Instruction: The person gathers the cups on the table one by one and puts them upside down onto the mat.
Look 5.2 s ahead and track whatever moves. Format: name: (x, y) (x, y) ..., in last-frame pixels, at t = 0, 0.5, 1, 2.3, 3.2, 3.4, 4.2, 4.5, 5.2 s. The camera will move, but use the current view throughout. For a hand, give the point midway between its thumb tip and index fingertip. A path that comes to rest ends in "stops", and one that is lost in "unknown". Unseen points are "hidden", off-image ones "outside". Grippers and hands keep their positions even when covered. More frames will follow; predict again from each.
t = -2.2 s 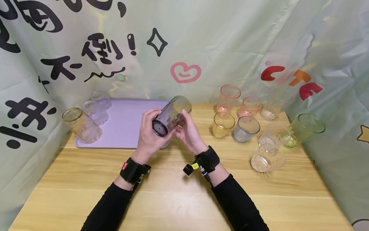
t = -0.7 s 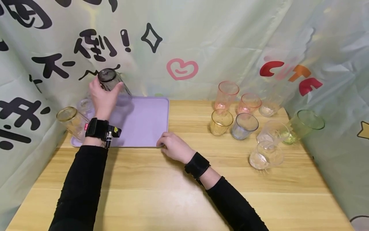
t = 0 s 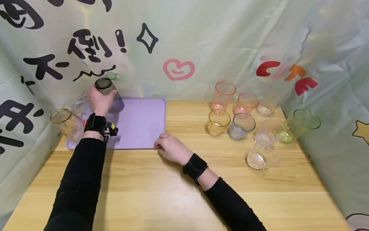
tall dark gray glass: (110, 94) (109, 94) (108, 95) (102, 96) stops
tall pink glass: (223, 96) (223, 96) (223, 96) (223, 96) (223, 96) (223, 96) (220, 96) (219, 90) (197, 87)
left hand: (106, 86) (105, 87) (102, 84) (168, 135) (165, 142) stops
right hand: (159, 150) (159, 151) (158, 151) (201, 101) (236, 86) (234, 88) (227, 90) (226, 83) (214, 83)

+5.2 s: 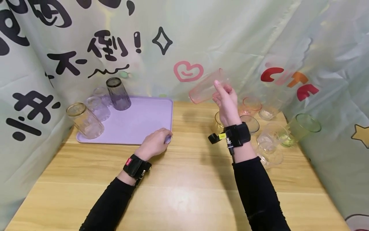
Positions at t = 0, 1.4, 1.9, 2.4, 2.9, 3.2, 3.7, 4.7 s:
tall pink glass: (208, 87) (173, 118) (161, 108) (135, 89) (119, 92) (119, 99) (119, 104) (114, 106)
left hand: (172, 140) (173, 120) (161, 109) (137, 88) (122, 89) (120, 94) (119, 99) (112, 102)
right hand: (223, 84) (185, 111) (181, 113) (175, 129) (173, 134) stops

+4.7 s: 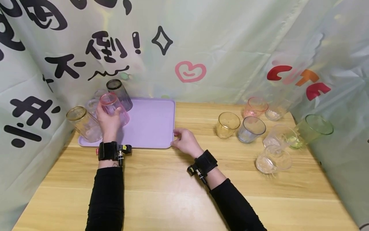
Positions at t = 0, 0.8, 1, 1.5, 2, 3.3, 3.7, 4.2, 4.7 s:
short amber glass: (227, 125) (227, 125) (227, 125) (227, 125) (227, 125) (227, 124) (224, 123) (215, 119) (203, 120)
left hand: (112, 104) (107, 99) (110, 95) (164, 112) (183, 141) (175, 142) (175, 141) (178, 138) (183, 128)
right hand: (175, 138) (177, 129) (184, 120) (221, 108) (237, 122) (231, 124) (228, 123) (224, 119) (209, 118)

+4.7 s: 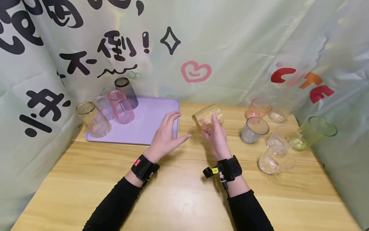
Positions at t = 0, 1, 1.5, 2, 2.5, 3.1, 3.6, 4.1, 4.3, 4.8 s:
short amber glass: (208, 117) (185, 122) (168, 111) (143, 100) (127, 107) (121, 124) (121, 127) stops
left hand: (188, 125) (186, 125) (169, 113) (142, 101) (130, 98) (125, 112) (123, 118) (122, 121) (122, 122) (125, 108)
right hand: (214, 116) (191, 123) (181, 117) (178, 119) (180, 126) (180, 128) (180, 127) (180, 128) (180, 128) (180, 124)

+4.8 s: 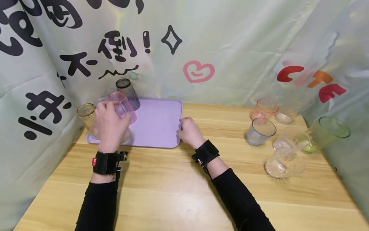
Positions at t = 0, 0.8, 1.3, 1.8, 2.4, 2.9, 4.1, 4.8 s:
short blue-gray glass: (261, 132) (261, 132) (261, 132) (261, 132) (261, 132) (261, 129) (261, 129) (250, 115)
left hand: (126, 109) (171, 124) (181, 142) stops
right hand: (182, 126) (198, 102) (236, 98) (276, 112) (279, 121) (273, 124) (267, 125) (258, 111)

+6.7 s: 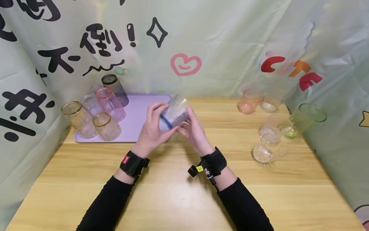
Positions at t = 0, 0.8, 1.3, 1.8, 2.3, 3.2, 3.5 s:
short blue-gray glass: (175, 112) (151, 87) (143, 86) (141, 93) stops
left hand: (175, 117) (151, 88) (146, 80) (141, 86) (140, 88) (141, 86) (143, 85)
right hand: (187, 108) (174, 118) (174, 127) (174, 129) (174, 128) (175, 127) (179, 118)

